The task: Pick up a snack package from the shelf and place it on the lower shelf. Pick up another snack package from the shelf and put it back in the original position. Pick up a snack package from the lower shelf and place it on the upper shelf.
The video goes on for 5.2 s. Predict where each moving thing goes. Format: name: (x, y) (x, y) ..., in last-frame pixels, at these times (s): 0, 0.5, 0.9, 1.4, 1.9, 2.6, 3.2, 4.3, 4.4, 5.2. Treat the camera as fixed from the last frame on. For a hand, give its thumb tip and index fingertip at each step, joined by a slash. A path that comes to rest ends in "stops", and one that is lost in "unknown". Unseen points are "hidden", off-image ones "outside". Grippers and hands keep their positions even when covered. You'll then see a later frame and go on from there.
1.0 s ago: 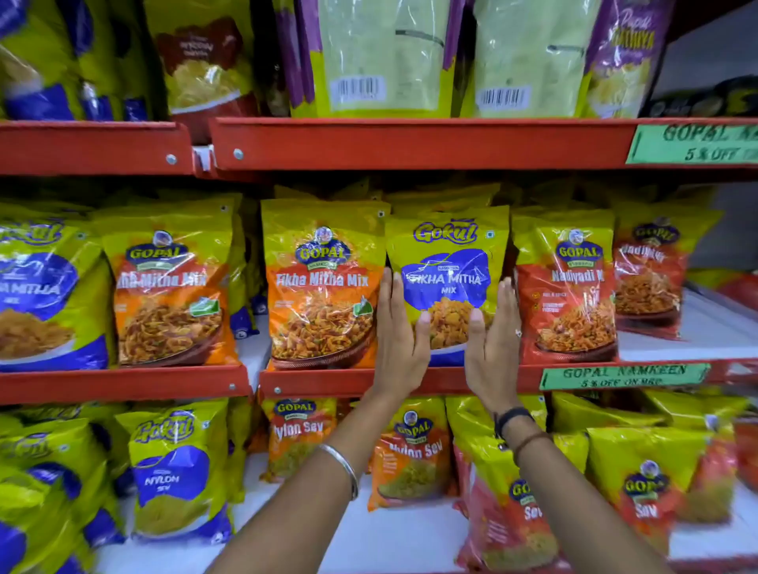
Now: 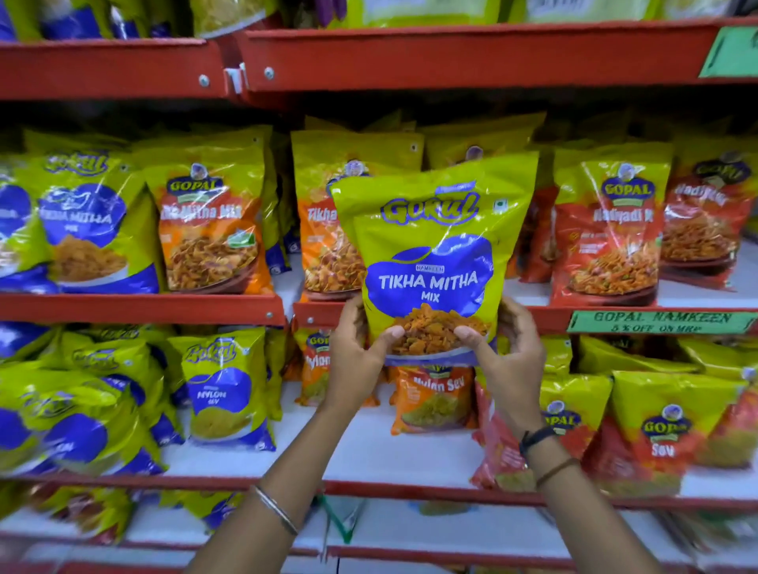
yellow and blue Gokul Tikha Mitha Mix packet: (429, 266) (364, 394) (355, 407) stops
yellow and orange Gopal Tikha Mitha Mix packet: (207, 219) (207, 219) (207, 219) (207, 219) (212, 214) (251, 286) (343, 260) (480, 222) (478, 223) (497, 223)
left hand: (403, 326)/(385, 296) (338, 427)/(326, 398) (336, 435)/(325, 409) (213, 292)/(205, 273) (190, 262)/(179, 254) (208, 337)/(193, 328) (293, 322)/(266, 297) (463, 263)/(433, 251) (446, 278)/(427, 256) (330, 448)/(325, 431)
right hand: (459, 327)/(489, 294) (376, 437)/(393, 401) (360, 429)/(376, 416) (275, 291)/(281, 271) (214, 263)/(252, 241) (257, 337)/(285, 315) (344, 326)/(371, 299) (506, 263)/(525, 251) (510, 277)/(529, 262) (369, 449)/(381, 424)

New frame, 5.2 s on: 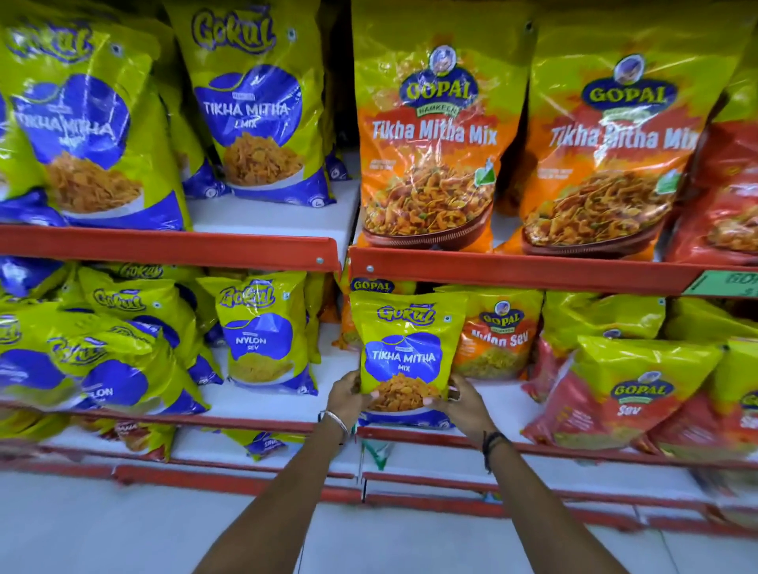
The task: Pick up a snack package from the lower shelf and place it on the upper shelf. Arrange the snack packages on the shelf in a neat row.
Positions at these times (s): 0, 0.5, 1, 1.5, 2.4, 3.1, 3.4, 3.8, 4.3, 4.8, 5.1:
yellow and blue Gokul Tikha Mitha Mix packet: (405, 359) (360, 327) (303, 242) (274, 163) (259, 140) (265, 142) (253, 130) (253, 136) (245, 139) stops
yellow and orange Gopal Tikha Mitha Mix packet: (618, 140) (618, 140) (618, 140) (618, 140) (618, 140) (618, 140) (618, 140) (618, 140) (618, 140) (588, 155) (576, 160)
left hand: (381, 398)/(373, 378) (316, 382)/(313, 356) (240, 298)/(234, 276) (200, 240)/(188, 206) (177, 122)/(172, 102) (143, 63)/(144, 50) (238, 142)/(224, 85) (237, 148)/(210, 88) (443, 171)/(436, 124) (536, 70)/(523, 58) (567, 43)/(531, 81)
right hand: (423, 400)/(432, 374) (381, 391)/(400, 352) (334, 305)/(363, 274) (298, 245)/(333, 206) (287, 131)/(318, 127) (324, 35)/(334, 49) (243, 136)/(261, 91) (270, 141)/(295, 93) (455, 162)/(473, 113) (722, 67)/(726, 50) (709, 52)/(703, 80)

